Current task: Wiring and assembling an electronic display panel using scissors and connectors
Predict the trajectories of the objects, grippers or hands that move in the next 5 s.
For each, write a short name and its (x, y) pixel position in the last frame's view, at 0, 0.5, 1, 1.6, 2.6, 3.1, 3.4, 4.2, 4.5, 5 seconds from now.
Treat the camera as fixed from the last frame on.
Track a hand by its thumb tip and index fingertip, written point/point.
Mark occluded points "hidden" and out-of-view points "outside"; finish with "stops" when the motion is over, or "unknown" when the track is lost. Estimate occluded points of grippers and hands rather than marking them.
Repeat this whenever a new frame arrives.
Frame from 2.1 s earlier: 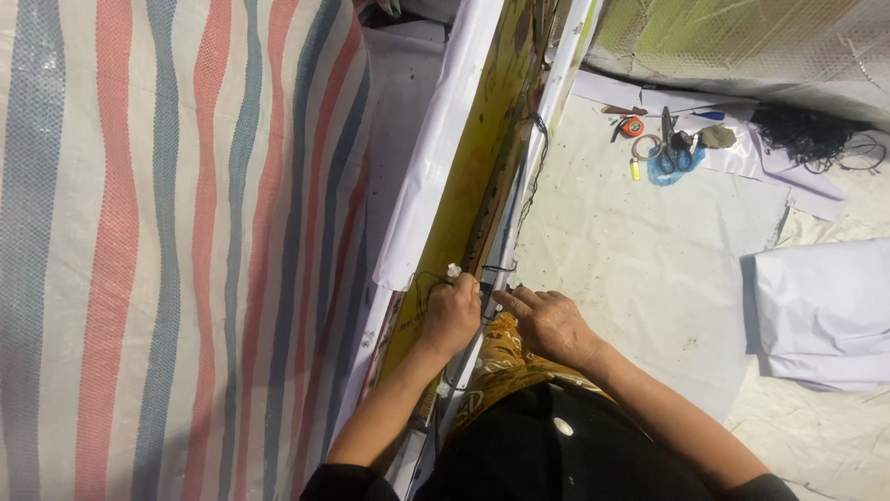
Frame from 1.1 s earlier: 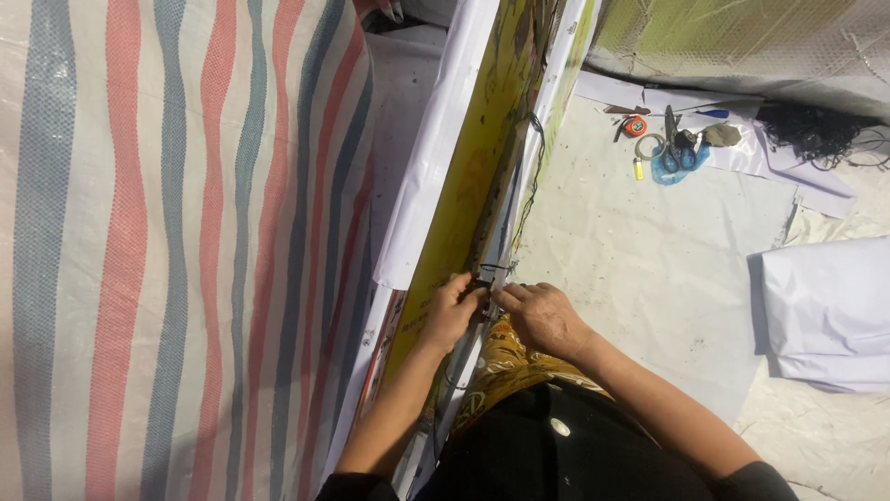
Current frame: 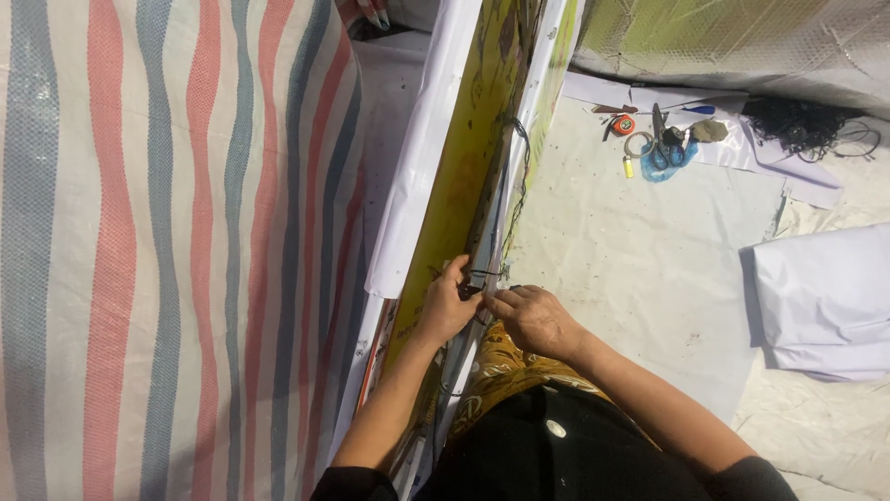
left hand: (482, 297)/(466, 258) (486, 286)/(470, 261) (486, 286)/(470, 261) (476, 318)/(461, 275) (496, 301)/(483, 294) (487, 312)/(487, 283) (488, 318)/(489, 289) (485, 316)/(489, 296) stops
right hand: (511, 313)/(487, 306) (507, 317)/(493, 308) (507, 316)/(490, 310) (504, 319)/(489, 309) (492, 303)/(491, 300) (495, 304)/(497, 303) (494, 304)/(497, 299) (492, 302)/(495, 295) (487, 293)/(491, 296) (484, 286)/(485, 293)

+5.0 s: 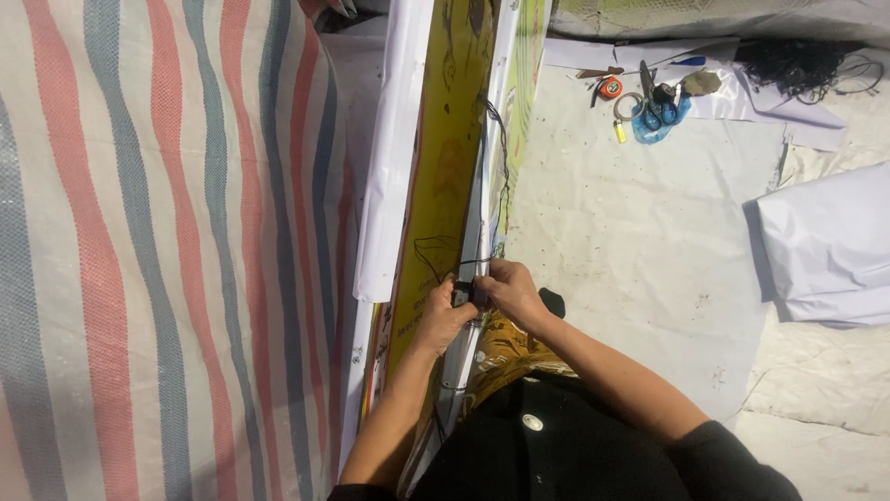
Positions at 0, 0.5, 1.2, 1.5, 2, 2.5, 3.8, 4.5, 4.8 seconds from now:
black wire with white connectors: (439, 273) (436, 276) (435, 274) (438, 273) (437, 277) (431, 282) (429, 287) stops
left hand: (478, 312)/(479, 292) (478, 313)/(475, 289) (474, 312)/(476, 289) (479, 308)/(477, 289) (475, 308)/(475, 296) (470, 310)/(466, 296) (467, 310)/(469, 298) (462, 312)/(450, 282) (464, 309)/(451, 277)
right hand: (478, 279)/(480, 286) (474, 281)/(478, 290) (477, 282)/(474, 283) (472, 283)/(472, 286) (466, 292)/(473, 299) (467, 294)/(474, 300) (462, 292)/(463, 286) (466, 303)/(471, 296) (466, 303)/(470, 297)

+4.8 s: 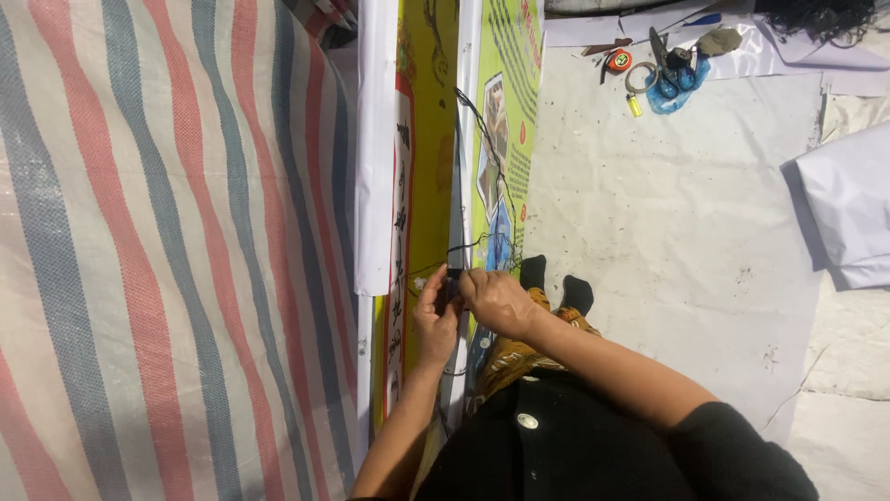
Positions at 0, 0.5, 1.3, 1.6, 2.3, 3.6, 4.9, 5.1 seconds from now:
black wire with white connectors: (421, 281) (423, 284) (423, 275) (425, 264) (427, 262) (442, 266) (453, 261) (455, 261)
left hand: (461, 296)/(446, 265) (459, 298)/(447, 270) (452, 286)/(452, 275) (453, 281)/(452, 276) (449, 286)/(449, 282) (444, 281)/(442, 286) (453, 277)/(448, 282) (455, 277)/(449, 283)

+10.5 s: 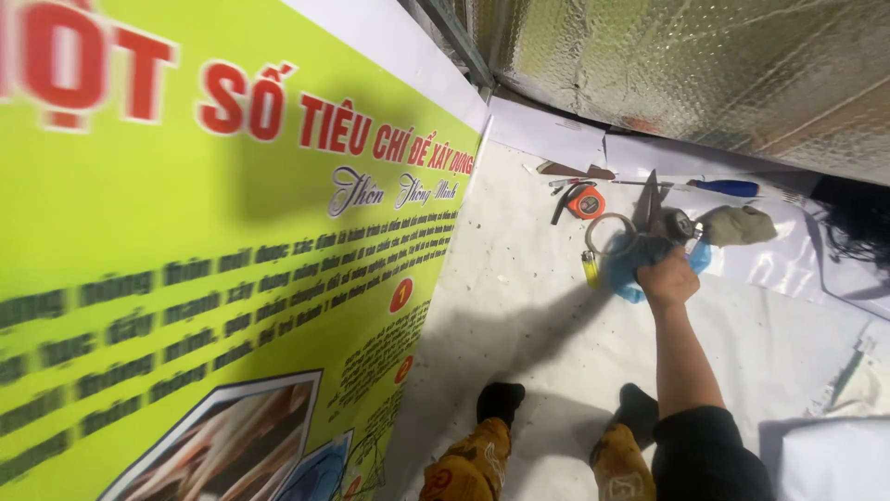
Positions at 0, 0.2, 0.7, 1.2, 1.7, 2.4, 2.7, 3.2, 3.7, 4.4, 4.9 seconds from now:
large black scissors: (648, 227) (665, 246) (638, 464) outside outside outside outside outside outside outside outside
right hand: (657, 268)/(671, 260) (672, 285)/(671, 280) outside/(609, 500) outside outside outside outside outside outside outside outside

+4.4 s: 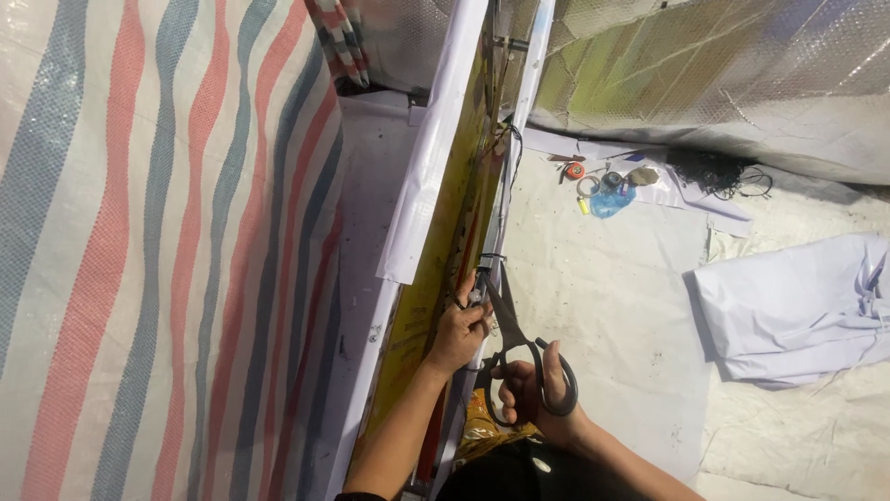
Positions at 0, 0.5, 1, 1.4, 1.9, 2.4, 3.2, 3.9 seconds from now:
left hand: (489, 316)/(488, 316) (488, 317)/(492, 306) (487, 317)/(489, 312) (492, 315)/(492, 304) (488, 318)/(497, 304) (492, 315)/(498, 301) (490, 317)/(485, 327) (484, 316)/(490, 303)
right hand: (558, 340)/(490, 379) (535, 344)/(497, 375) (516, 348)/(505, 376) (529, 344)/(519, 372) (523, 337)/(527, 356) (543, 350)/(529, 374) (519, 336)/(497, 376) (540, 344)/(521, 382)

